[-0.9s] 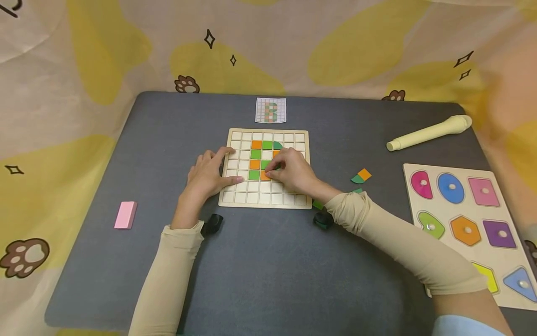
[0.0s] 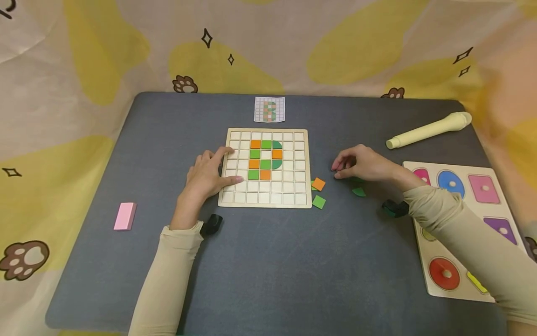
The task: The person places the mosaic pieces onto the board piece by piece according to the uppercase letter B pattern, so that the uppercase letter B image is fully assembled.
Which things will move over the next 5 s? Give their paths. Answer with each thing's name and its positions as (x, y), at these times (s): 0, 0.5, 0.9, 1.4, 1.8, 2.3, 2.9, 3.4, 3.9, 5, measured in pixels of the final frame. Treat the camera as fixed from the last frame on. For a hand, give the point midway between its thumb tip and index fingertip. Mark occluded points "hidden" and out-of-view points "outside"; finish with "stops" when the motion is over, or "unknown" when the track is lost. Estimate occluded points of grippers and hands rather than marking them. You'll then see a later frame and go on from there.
teal quarter-circle tile: (358, 177) (358, 177) (341, 167) (301, 163) (283, 170) (276, 175) stops
orange square tile: (368, 173) (368, 173) (368, 173) (368, 173) (368, 173) (368, 173) (368, 173) hidden hidden (327, 172)
right hand: (331, 173) (352, 179) (333, 169) (296, 164) (280, 169) (270, 172) (280, 176) (312, 174) (340, 171) (320, 174)

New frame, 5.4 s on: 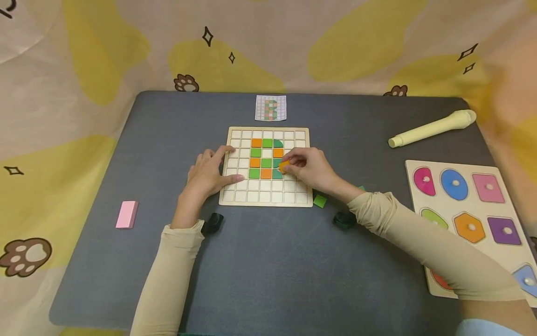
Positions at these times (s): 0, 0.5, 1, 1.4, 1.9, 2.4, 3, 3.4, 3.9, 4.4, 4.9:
orange square tile: (284, 166) (256, 182) stops
green square tile: (314, 185) (314, 185) (314, 185) (314, 185) (314, 185) (314, 185) (324, 180) (323, 179) (290, 182) (279, 184) (277, 185)
orange square tile: (319, 183) (319, 183) (319, 183) (319, 183) (319, 183) (322, 185) (319, 189) (308, 218) stops
right hand: (279, 166) (255, 180) (252, 182) (274, 177) (311, 174) (317, 187) (324, 183) (320, 177) (289, 179) (275, 180) (276, 184)

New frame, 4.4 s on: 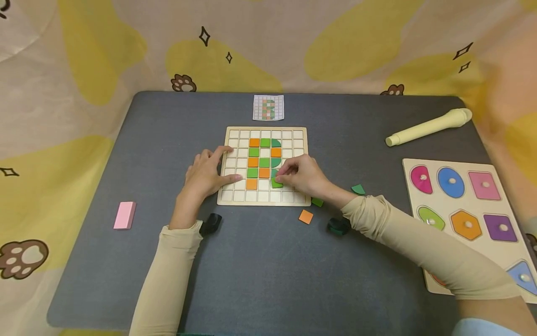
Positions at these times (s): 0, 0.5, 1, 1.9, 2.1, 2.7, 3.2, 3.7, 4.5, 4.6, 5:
teal quarter-circle tile: (358, 189) (358, 189) (358, 189) (358, 189) (351, 186) (297, 180) (274, 195) stops
right hand: (273, 180) (274, 183) (303, 182) (351, 190) (342, 189) (294, 180) (272, 195) (273, 193) (304, 186) (309, 191) (312, 204)

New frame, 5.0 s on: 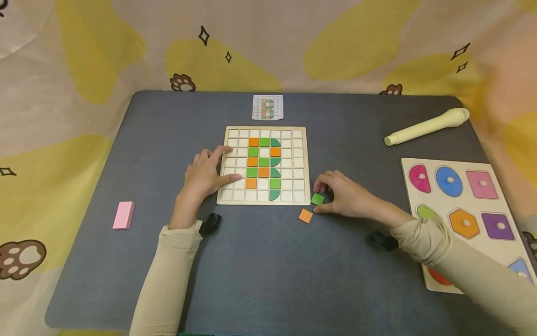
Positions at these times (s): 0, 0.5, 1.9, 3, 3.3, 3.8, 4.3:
orange square tile: (305, 216) (305, 217) (263, 196) stops
green square tile: (317, 199) (319, 208) hidden (324, 205) (324, 206) (281, 189) (255, 189)
right hand: (311, 203) (306, 218) (275, 194) (317, 207) (314, 207) (278, 188) (249, 187)

